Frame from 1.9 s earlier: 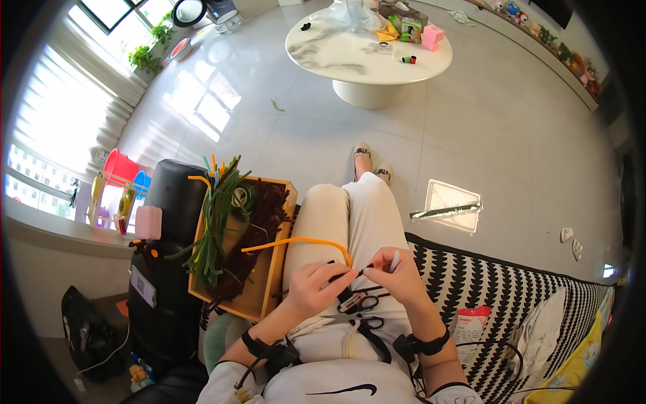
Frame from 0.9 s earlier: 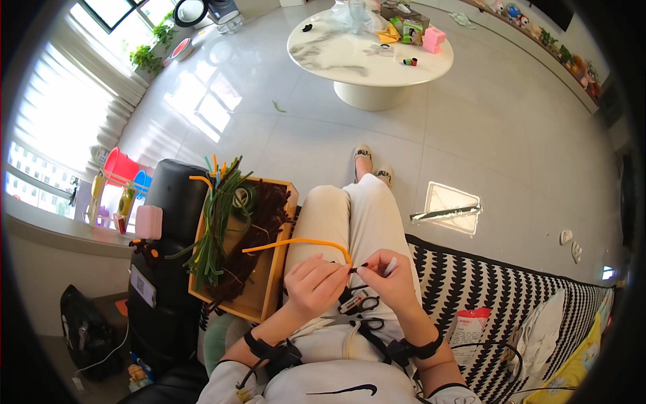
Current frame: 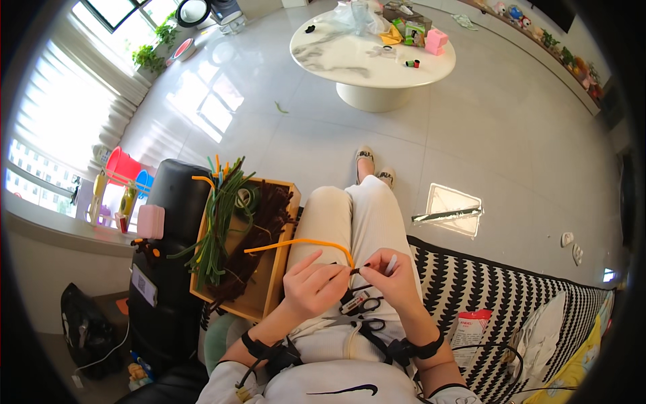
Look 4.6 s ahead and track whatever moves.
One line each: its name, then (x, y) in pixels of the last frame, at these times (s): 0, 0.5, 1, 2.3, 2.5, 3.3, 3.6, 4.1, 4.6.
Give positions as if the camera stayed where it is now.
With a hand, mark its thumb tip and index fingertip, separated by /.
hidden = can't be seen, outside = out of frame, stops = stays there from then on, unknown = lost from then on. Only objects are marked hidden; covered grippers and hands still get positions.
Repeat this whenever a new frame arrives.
long brown pipe cleaner: (355, 271) (355, 274) (355, 279) (362, 276) (357, 278) (358, 291) (362, 279) (360, 275) (358, 286)
small white stick: (392, 265) (390, 270) (391, 270) (381, 276) (378, 279) (389, 296) (382, 279) (381, 274) (378, 273)
left hand: (343, 273)/(346, 273) (342, 276)/(345, 275) (345, 288)/(349, 283) (355, 280)/(354, 273) (352, 280)/(353, 275) (348, 292)/(352, 296) (353, 277)/(356, 273) (357, 278)/(359, 273) (357, 288)/(355, 292)
right hand: (362, 270)/(368, 270) (361, 274)/(365, 272) (362, 280)/(366, 277) (367, 281)/(369, 278) (364, 281)/(366, 278) (370, 287)/(374, 285) (369, 283)/(371, 280) (369, 281)/(373, 279) (367, 289)/(369, 284)

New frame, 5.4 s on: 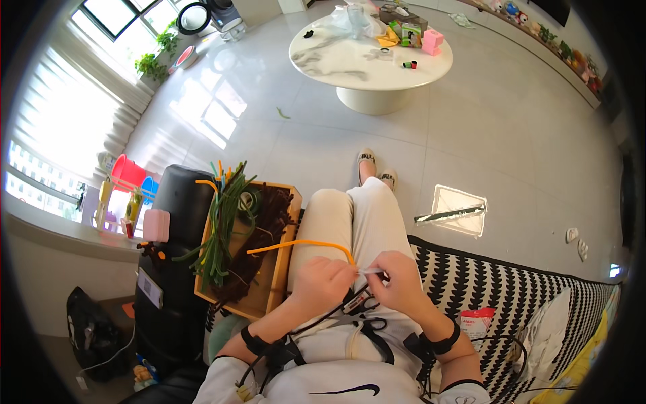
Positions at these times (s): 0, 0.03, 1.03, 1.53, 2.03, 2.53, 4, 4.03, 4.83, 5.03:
long brown pipe cleaner: (360, 272) (361, 270) (364, 269) (364, 273) (363, 275) (363, 271) (358, 287) (358, 287) (363, 273) (361, 278)
small white stick: (371, 271) (375, 268) (386, 262) (390, 262) (388, 267) (388, 260) (377, 296) (377, 296) (391, 272) (383, 276)
left hand: (355, 274)/(352, 272) (355, 273)/(352, 270) (350, 275)/(353, 270) (352, 276)/(354, 272) (350, 275)/(354, 272) (353, 272)/(355, 269) (351, 287)/(352, 289) (351, 287)/(352, 289) (356, 275)/(357, 280) (355, 280)/(355, 286)
right hand: (371, 276)/(373, 275) (371, 274)/(374, 273) (378, 265)/(386, 267) (374, 270)/(378, 272) (370, 275)/(370, 273) (370, 266)/(367, 272) (379, 283)/(366, 279) (379, 283)/(365, 279) (378, 272)/(375, 267) (381, 269)/(377, 268)

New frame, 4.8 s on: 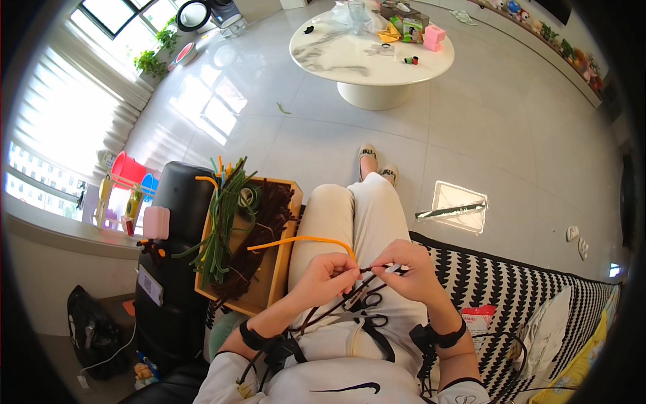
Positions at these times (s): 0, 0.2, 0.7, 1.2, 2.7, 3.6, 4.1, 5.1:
long brown pipe cleaner: (364, 270) (363, 275) (359, 272) (359, 272) (356, 262) (341, 255) (334, 248) (336, 247)
small white stick: (393, 269) (385, 273) (385, 255) (396, 261) (384, 263) (372, 264) (351, 267) (420, 243)
left hand: (357, 272)/(358, 277) (357, 277)/(356, 283) (349, 276)/(352, 278) (339, 276)/(343, 278) (340, 265)/(345, 259) (331, 256)/(338, 249) (321, 255)/(334, 246) (328, 251)/(331, 248)
right hand: (380, 269)/(376, 264) (383, 265)/(379, 265) (371, 269)/(376, 264) (379, 272)/(384, 265) (371, 268)/(372, 263) (364, 270)/(363, 263) (346, 273)/(346, 267) (393, 236)/(390, 230)

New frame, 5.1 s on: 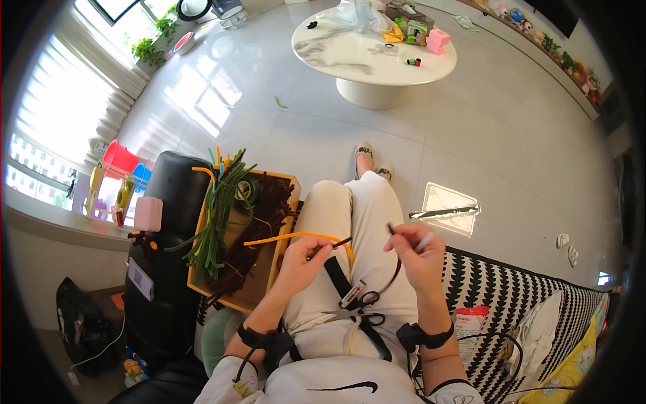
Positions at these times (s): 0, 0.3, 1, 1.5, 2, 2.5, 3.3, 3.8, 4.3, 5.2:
long brown pipe cleaner: (338, 244) (352, 253) (353, 261) (357, 262) (358, 263) (357, 270) (358, 262) (359, 262) (353, 281) (360, 264)
small white stick: (424, 242) (384, 252) (385, 259) (389, 256) (384, 256) (372, 286) (379, 256) (382, 257) (373, 285) (385, 260)
left hand: (329, 248)/(332, 245) (340, 257)/(343, 253) (348, 263)/(345, 266) (350, 262)/(351, 257) (355, 267)/(353, 263) (351, 271)/(351, 270) (351, 266)/(353, 262) (349, 265)/(353, 262) (342, 281)/(346, 282) (351, 264)/(352, 258)
right hand: (397, 235)/(395, 229) (358, 260)/(360, 256) (360, 265)/(361, 259) (365, 265)/(367, 262) (365, 264)/(366, 262) (370, 273)/(366, 267) (366, 261)/(372, 259) (365, 262)/(369, 260) (366, 280)/(363, 274) (366, 267)/(364, 263)

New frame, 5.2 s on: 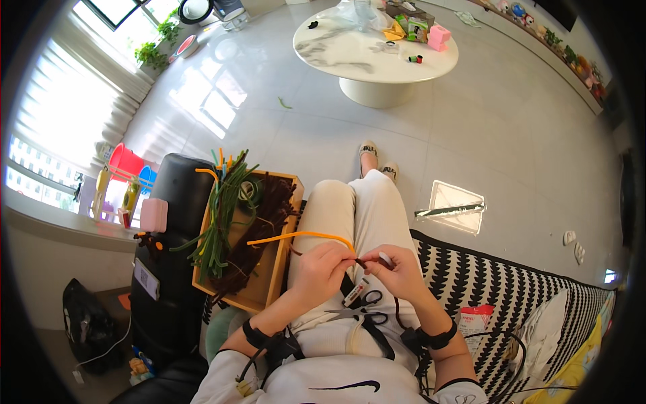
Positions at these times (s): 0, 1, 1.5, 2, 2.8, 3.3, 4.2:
small white stick: (386, 259) (377, 272) (394, 271) (391, 258) (396, 262) (396, 257) (397, 269)
left hand: (352, 263)/(353, 257) (357, 264)/(356, 259) (357, 266)/(356, 266) (356, 262)/(360, 258) (359, 267)/(361, 265) (357, 266)/(359, 263) (358, 270)/(361, 268)
right hand: (367, 266)/(365, 261) (368, 265)/(374, 257) (369, 269)/(369, 262) (370, 264)/(370, 258) (369, 280)/(374, 270) (371, 267)/(375, 266) (372, 268)/(374, 265)

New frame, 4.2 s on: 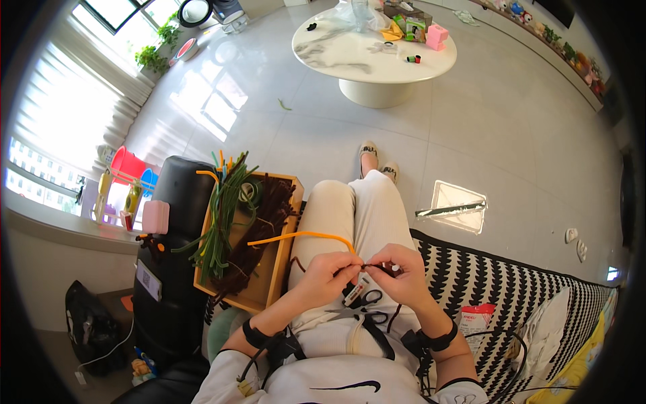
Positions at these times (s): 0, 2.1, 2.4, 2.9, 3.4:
right hand: (370, 267)/(372, 264) (384, 263)/(386, 264) (381, 266)/(384, 267) (381, 264)/(384, 265) (376, 267)/(376, 266)

